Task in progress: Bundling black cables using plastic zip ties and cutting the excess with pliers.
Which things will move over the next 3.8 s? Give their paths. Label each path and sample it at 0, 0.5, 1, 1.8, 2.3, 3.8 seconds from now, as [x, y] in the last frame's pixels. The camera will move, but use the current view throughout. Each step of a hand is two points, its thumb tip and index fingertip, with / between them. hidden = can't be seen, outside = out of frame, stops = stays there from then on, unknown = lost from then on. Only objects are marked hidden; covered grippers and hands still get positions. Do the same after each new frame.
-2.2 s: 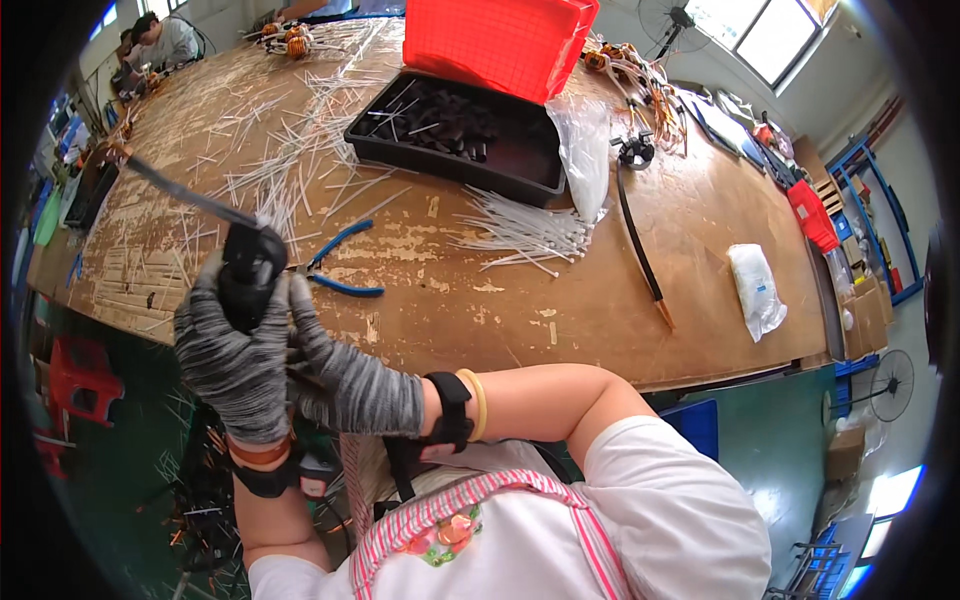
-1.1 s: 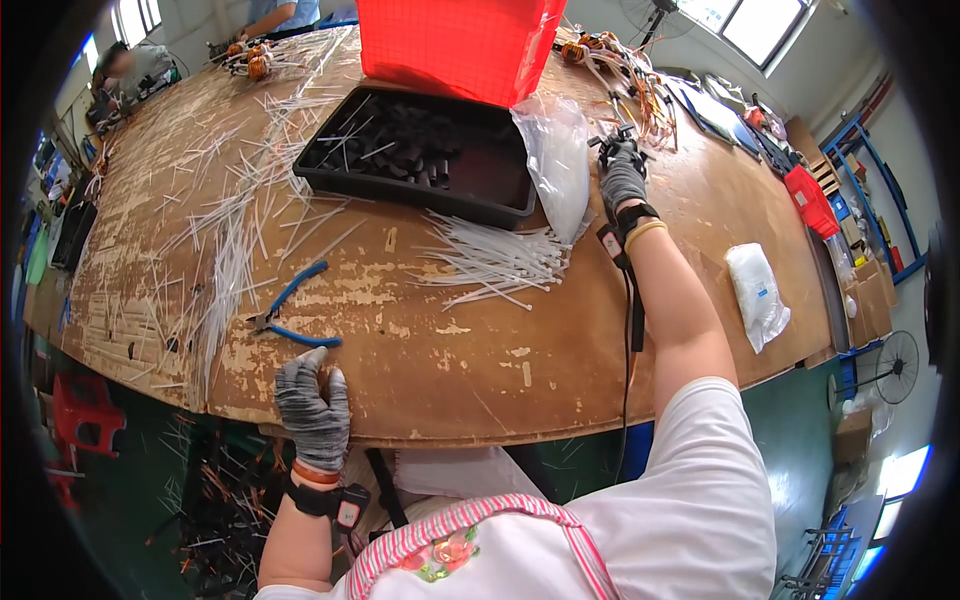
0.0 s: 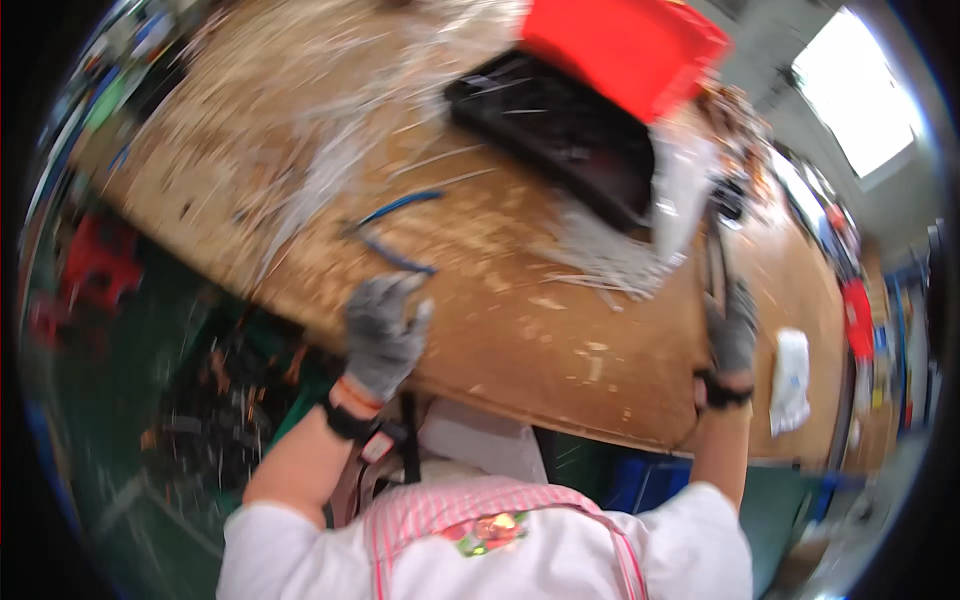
black cable assembly with coil: hidden hidden [242, 411] [201, 401] [337, 371] hidden
left hand: [426, 300]/[424, 280] [267, 365]/[260, 359] [256, 406]/[244, 400] [144, 359]/[168, 350] [347, 427]/[305, 312] unknown
right hand: [713, 302]/[729, 280] [642, 317]/[644, 290] [575, 324]/[570, 297] [354, 428]/[323, 349] [337, 402]/[332, 316] [385, 256]/[386, 212]

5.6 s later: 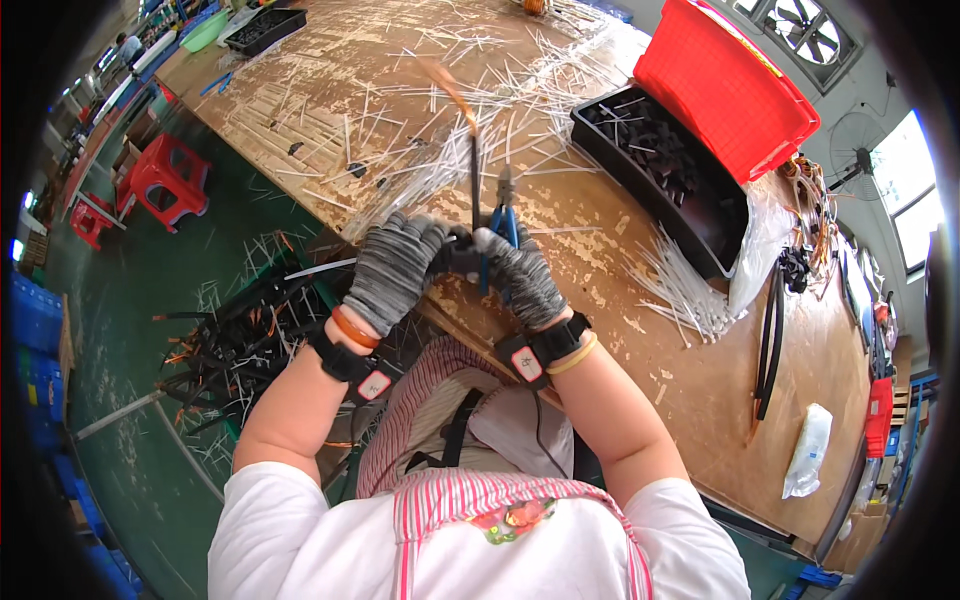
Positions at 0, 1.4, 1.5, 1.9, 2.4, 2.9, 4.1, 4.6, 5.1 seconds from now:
blue-handled cutting pliers: [504, 222] [465, 310] [458, 292] [494, 238] [495, 232] [483, 228] [528, 227] stops
black cable assembly with coil: [458, 252] [407, 314] [393, 312] [397, 257] [432, 235] [431, 232] [574, 322] [868, 302] [797, 283]
left hand: [428, 262]/[437, 223] [375, 289]/[377, 282] [370, 295]/[368, 283] [416, 264]/[398, 234] [456, 253]/[445, 233] [455, 249]/[439, 230] [510, 308]/[553, 267] [490, 265]/[495, 216] [484, 264]/[478, 237]
right hand: [480, 231]/[476, 224] [441, 331]/[425, 295] [442, 317]/[429, 283] [485, 257]/[487, 218] [515, 247]/[503, 194] [494, 239]/[486, 183] [588, 313]/[580, 271] [846, 338]/[842, 332] [792, 283]/[795, 285]

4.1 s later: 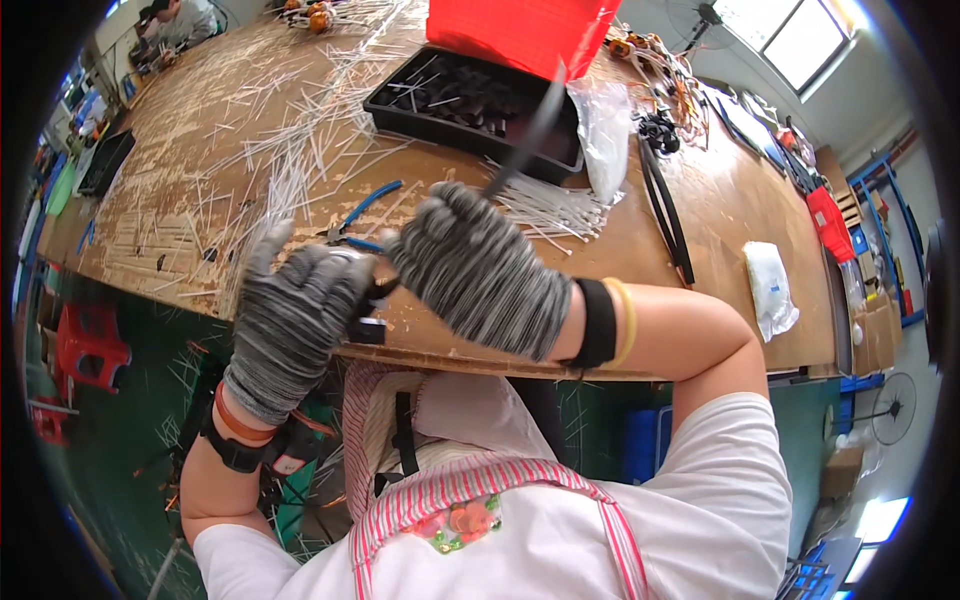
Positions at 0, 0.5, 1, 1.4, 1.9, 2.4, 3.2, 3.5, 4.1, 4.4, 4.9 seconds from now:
black cable assembly with coil: [365, 292] [733, 114] [665, 143] [664, 143] [658, 133] stops
black cable assembly with coil: hidden hidden hidden hidden hidden hidden [263, 486] [236, 473] [243, 353] [304, 286] [292, 266]
left hand: [349, 307]/[357, 254] [312, 280]/[290, 239] [339, 280]/[324, 259] [337, 281]/[324, 259] [342, 277]/[335, 261] [312, 316]/[296, 303] [278, 471]/[264, 483] [245, 462]/[230, 470] [238, 354]/[240, 332] [311, 337]/[262, 294] [315, 284]/[286, 265]
right hand: [419, 275]/[390, 243] [734, 163]/[728, 161] [664, 145]/[669, 146] [637, 172]/[646, 163] [646, 180]/[654, 181] [657, 227]/[649, 210] [520, 261]/[520, 243] [458, 264]/[451, 244] [277, 366]/[247, 322] [322, 263]/[309, 263] [405, 261]/[377, 194]

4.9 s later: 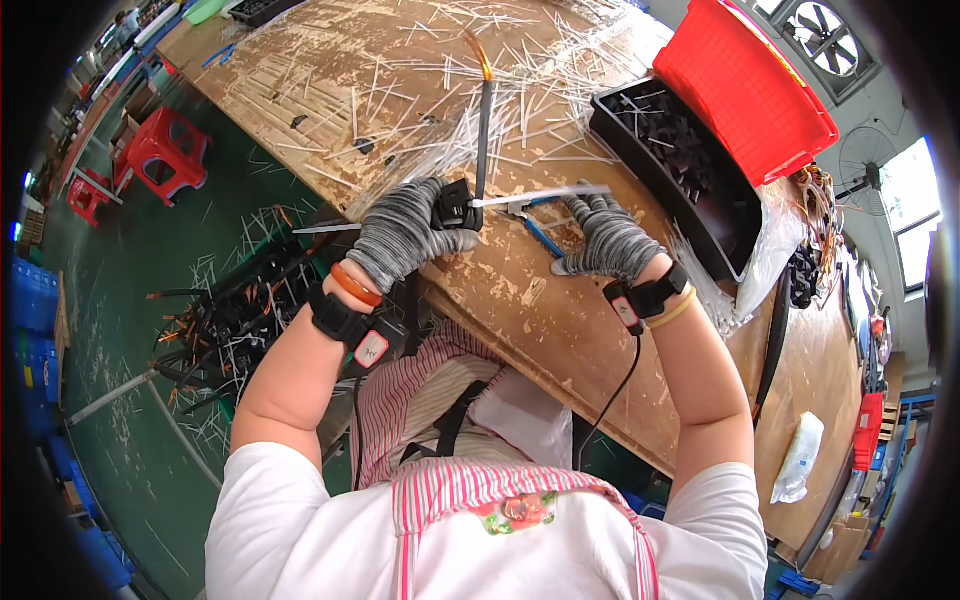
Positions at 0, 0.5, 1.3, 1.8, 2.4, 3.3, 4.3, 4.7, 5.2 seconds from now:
blue-handled cutting pliers: [535, 223] [523, 213] [528, 182] [510, 198] [527, 187] [500, 227] [495, 212] [485, 209] [517, 211]
black cable assembly with coil: [454, 208] [451, 190] [447, 187] [447, 184] [451, 188] [437, 266] [438, 211] [435, 216] [426, 231]
left hand: [470, 241]/[447, 203] [478, 221]/[458, 193] [476, 216]/[458, 193] [471, 211]/[456, 190] [475, 218]/[451, 191] [409, 240]/[431, 243] [462, 235]/[446, 210] [458, 237]/[444, 214] [456, 253]/[433, 219]
right hand: [559, 268]/[564, 189] [548, 244]/[539, 201] [550, 210]/[553, 171] [523, 234]/[533, 175] [515, 198]/[510, 201] [492, 270]/[467, 240] [519, 238]/[506, 183] [499, 227]/[494, 195] [520, 221]/[533, 186]

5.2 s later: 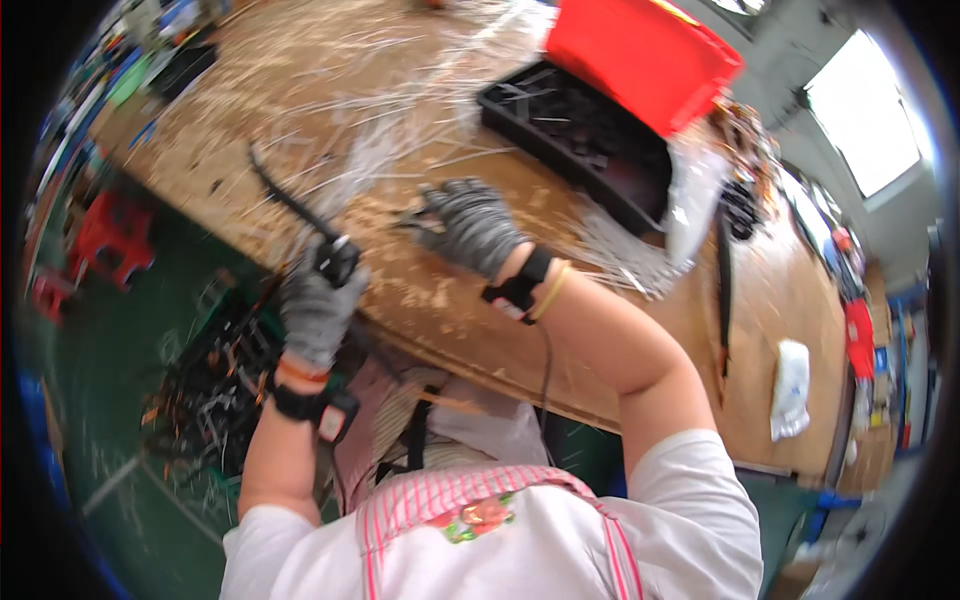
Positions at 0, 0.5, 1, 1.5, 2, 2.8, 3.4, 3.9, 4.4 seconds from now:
blue-handled cutting pliers: [420, 220] [439, 220] stops
black cable assembly with coil: [336, 259] [496, 301] [810, 249] [744, 240] [741, 229] [740, 220] stops
left hand: [367, 273]/[341, 247] [454, 312]/[483, 272] [451, 305]/[457, 266] [451, 297]/[451, 267] [447, 301]/[445, 269] [448, 296]/[450, 272] [447, 297]/[452, 273] [448, 295]/[452, 271] [449, 308]/[449, 286]
right hand: [422, 229]/[430, 194] [531, 290]/[539, 274] [816, 275]/[814, 267] [737, 245]/[745, 251] [729, 193]/[735, 186] [706, 253]/[718, 231] [713, 259]/[709, 263] [714, 247]/[714, 254] [724, 264]/[725, 236]

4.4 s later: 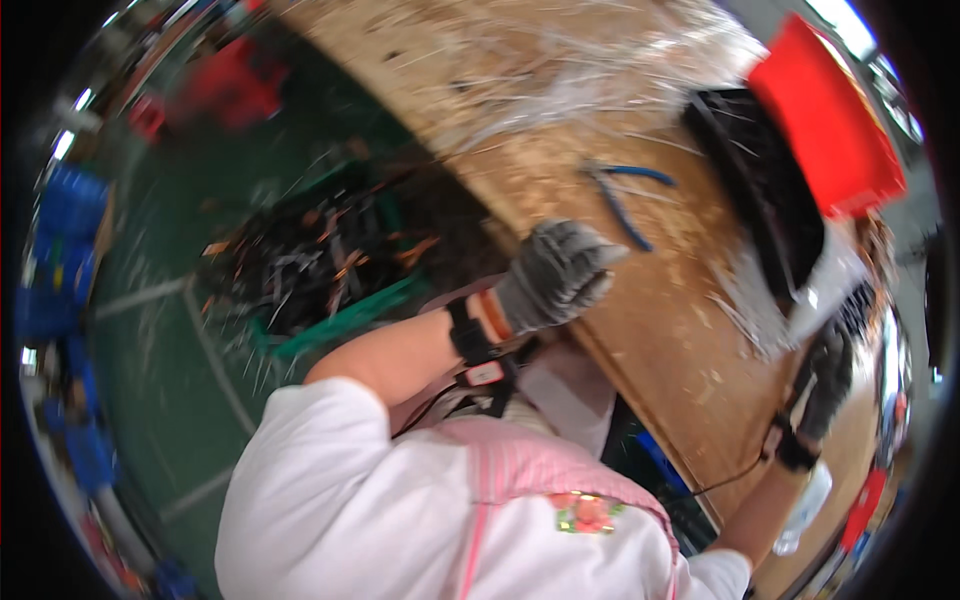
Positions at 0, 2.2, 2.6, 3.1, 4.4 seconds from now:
black cable assembly with coil: hidden [326, 221] [482, 229] [563, 181] [552, 155]
left hand: [600, 271]/[612, 250] [193, 142]/[220, 201] [470, 64]/[476, 77] [528, 197]/[555, 147] [551, 178]/[531, 152]
right hand: [822, 356]/[834, 331] [506, 297]/[506, 245] [491, 272]/[486, 246] [528, 234]/[536, 189] [637, 235]/[651, 191]

